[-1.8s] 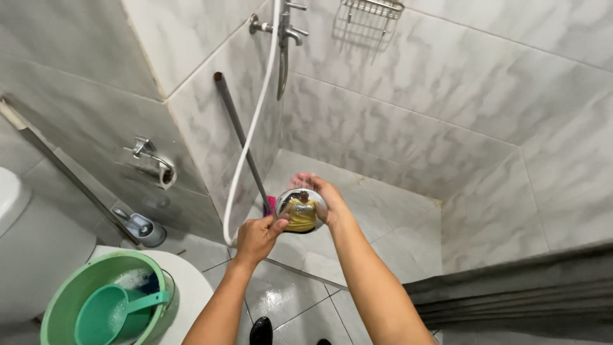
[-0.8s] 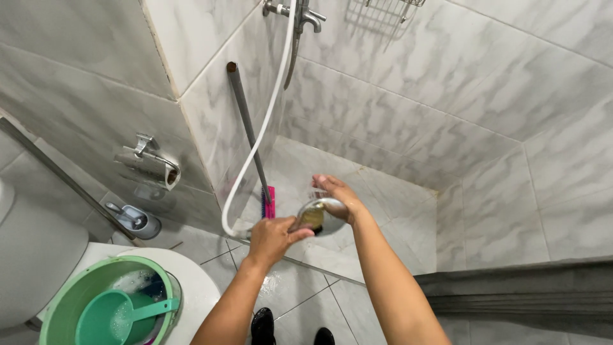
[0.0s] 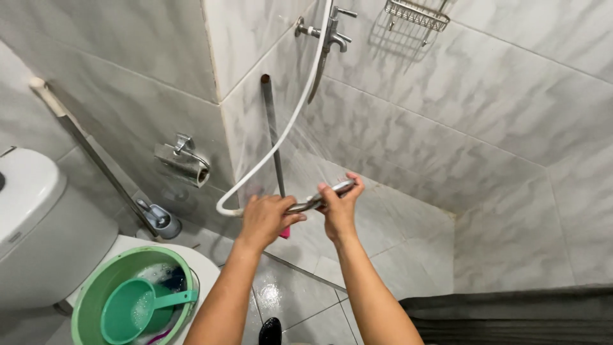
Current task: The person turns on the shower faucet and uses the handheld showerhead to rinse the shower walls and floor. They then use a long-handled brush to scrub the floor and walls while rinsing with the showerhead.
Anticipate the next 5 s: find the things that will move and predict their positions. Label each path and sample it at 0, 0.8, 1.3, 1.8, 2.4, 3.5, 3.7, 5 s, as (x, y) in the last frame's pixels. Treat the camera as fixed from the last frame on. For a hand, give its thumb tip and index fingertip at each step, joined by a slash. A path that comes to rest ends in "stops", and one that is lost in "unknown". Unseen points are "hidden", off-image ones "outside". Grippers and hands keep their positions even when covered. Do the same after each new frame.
chrome handheld showerhead with white hose: (321, 198) (316, 216) (315, 214) (312, 168) (323, 160) (356, 205) (362, 218) (377, 168)
left hand: (301, 219)/(292, 210) (298, 232)/(283, 223) (294, 232)/(278, 222) (276, 201)/(271, 194) (286, 202)/(280, 197) (311, 219)/(303, 219) (315, 224)/(309, 224) (336, 198)/(332, 197)
right hand: (320, 181)/(347, 174) (307, 180)/(306, 180) (314, 182)/(314, 182) (349, 144)/(349, 145) (303, 146)/(355, 133) (375, 174)/(363, 163) (366, 177)/(355, 167) (391, 170)/(361, 170)

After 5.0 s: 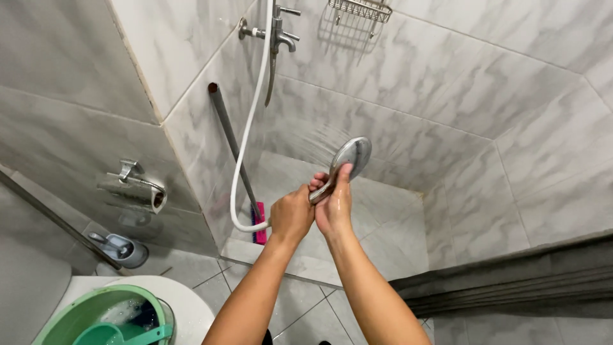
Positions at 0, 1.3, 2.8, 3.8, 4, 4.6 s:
chrome handheld showerhead with white hose: (345, 165) (310, 138) (326, 147) (333, 179) (330, 180) (338, 180)
long-handled pink scrub brush: (238, 161) (238, 161) (238, 161) (270, 206) (269, 218) (288, 186)
left hand: (310, 200)/(307, 200) (285, 189)/(288, 178) (236, 127)/(231, 112) (260, 279)/(259, 257) (259, 294)/(252, 271) (288, 250)/(285, 245)
right hand: (358, 165)/(329, 169) (319, 139)/(309, 149) (325, 157)/(330, 165) (331, 181)/(328, 183) stops

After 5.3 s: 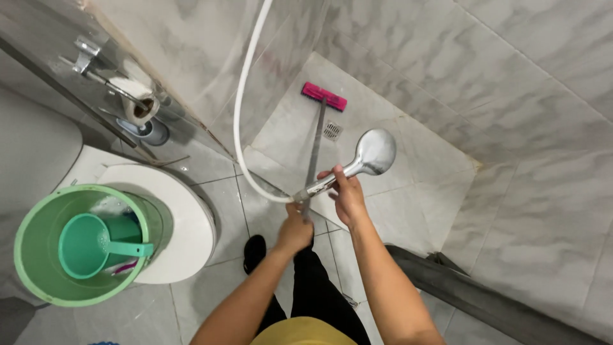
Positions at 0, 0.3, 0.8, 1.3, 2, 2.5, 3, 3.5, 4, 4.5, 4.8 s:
chrome handheld showerhead with white hose: (364, 161) (360, 178) (363, 195) (349, 199) (398, 190) (392, 177) (409, 189) (398, 215) (412, 207) (409, 225) (400, 243)
long-handled pink scrub brush: (315, 153) (326, 169) (330, 187) (346, 220) (354, 275) (353, 232) (353, 236) (360, 229) (389, 177) (404, 195) (387, 212)
left hand: (309, 219)/(299, 210) (338, 229)/(334, 228) (326, 229)/(337, 190) (326, 228)/(330, 202) (376, 218)/(362, 204) (364, 203)/(357, 196) (383, 210)/(372, 203) (376, 231)/(355, 225) (394, 221)/(372, 219) (389, 248)/(369, 238) (380, 254)/(359, 247)
right hand: (339, 167)/(331, 172) (339, 181)/(335, 186) (338, 202)/(332, 210) (345, 248)/(363, 228) outside/(367, 343) (356, 295)/(350, 295) (352, 298)/(347, 296) (357, 296)/(357, 284) (373, 228)/(375, 223) (365, 236)/(359, 231) (354, 249)/(343, 242)

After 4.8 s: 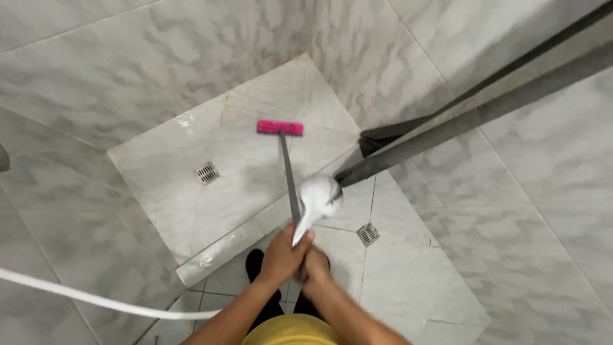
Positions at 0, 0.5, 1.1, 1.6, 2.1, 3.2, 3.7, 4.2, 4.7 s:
chrome handheld showerhead with white hose: (315, 205) (337, 146) (302, 91) (244, 117) (256, 88) outside outside (9, 152) (45, 204)
long-handled pink scrub brush: (290, 187) (350, 176) (329, 156) (260, 187) (310, 153) (299, 176) (247, 185) (227, 183) (185, 162)
left hand: (312, 234)/(299, 244) (335, 181)/(321, 186) (310, 127)/(296, 142) (258, 145)/(251, 165) (270, 123)/(261, 122) (73, 31)/(58, 7) outside (37, 174)/(53, 169) (64, 218)/(73, 214)
right hand: (305, 239)/(294, 245) (363, 207)/(362, 205) (356, 199)/(355, 198) (297, 210)/(301, 211) (344, 198)/(346, 202) (334, 225)/(336, 214) (288, 209)/(289, 207) (270, 205)/(253, 191) (194, 123)/(192, 122)

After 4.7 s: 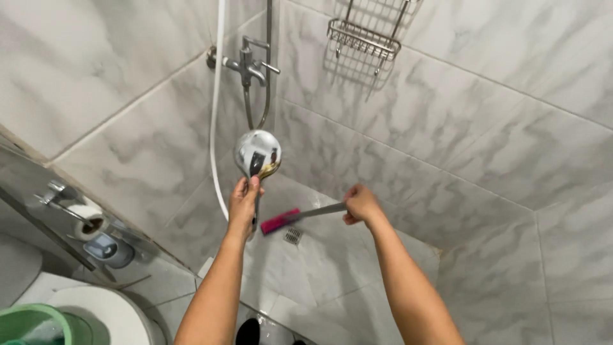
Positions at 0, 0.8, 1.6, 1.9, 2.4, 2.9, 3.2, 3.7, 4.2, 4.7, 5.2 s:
chrome handheld showerhead with white hose: (257, 165) (204, 141) (220, 170) (233, 158) (280, 151) (313, 169) (312, 168) (338, 153) (349, 146) (325, 162) (312, 155)
long-handled pink scrub brush: (318, 212) (264, 177) (265, 186) (261, 201) (268, 227) (292, 205) (295, 204) (292, 207) (235, 226) (214, 203) (226, 178)
left hand: (255, 177)/(256, 179) (206, 156)/(213, 154) (218, 179)/(222, 182) (227, 167)/(234, 168) (276, 166)/(274, 165) (317, 204)/(287, 162) (310, 206)/(291, 168) (307, 199)/(300, 187) (211, 177)/(203, 183) (208, 182)/(202, 189) (248, 194)/(244, 205)
right hand: (347, 201)/(345, 199) (281, 135)/(288, 136) (277, 163)/(283, 164) (269, 174)/(275, 174) (281, 218)/(293, 178) (294, 220)/(289, 191) (313, 213)/(305, 190) (335, 158)/(321, 161) (334, 155)/(344, 155) (310, 172)/(313, 169) (295, 165)/(305, 164)

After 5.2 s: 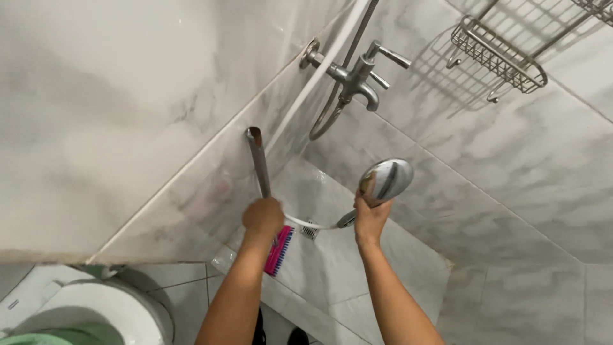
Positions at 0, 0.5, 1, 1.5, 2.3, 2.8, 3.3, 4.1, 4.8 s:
chrome handheld showerhead with white hose: (379, 189) (382, 217) (407, 232) (432, 224) (396, 195) (407, 188) (410, 204) (408, 190) (400, 177)
long-handled pink scrub brush: (264, 188) (251, 189) stops
flexible metal hose: (326, 123) (326, 123) (362, 182) (384, 195) (355, 201) (391, 193) (385, 128) (370, 68) (296, 108)
left hand: (280, 201)/(271, 210) (319, 154)/(305, 136) (323, 157)/(329, 163) (337, 162)/(345, 169) (318, 172)/(313, 169) (378, 220)/(373, 204) (364, 152)/(372, 143) (363, 51)/(368, 36) (312, 138)/(282, 114)
right hand: (355, 195)/(368, 197) (359, 221)/(377, 215) (387, 226)/(398, 232) (411, 217)/(417, 222) (380, 188)/(376, 190) (388, 184)/(384, 188) (385, 206)/(385, 209) (383, 192)/(396, 196) (375, 182)/(385, 183)

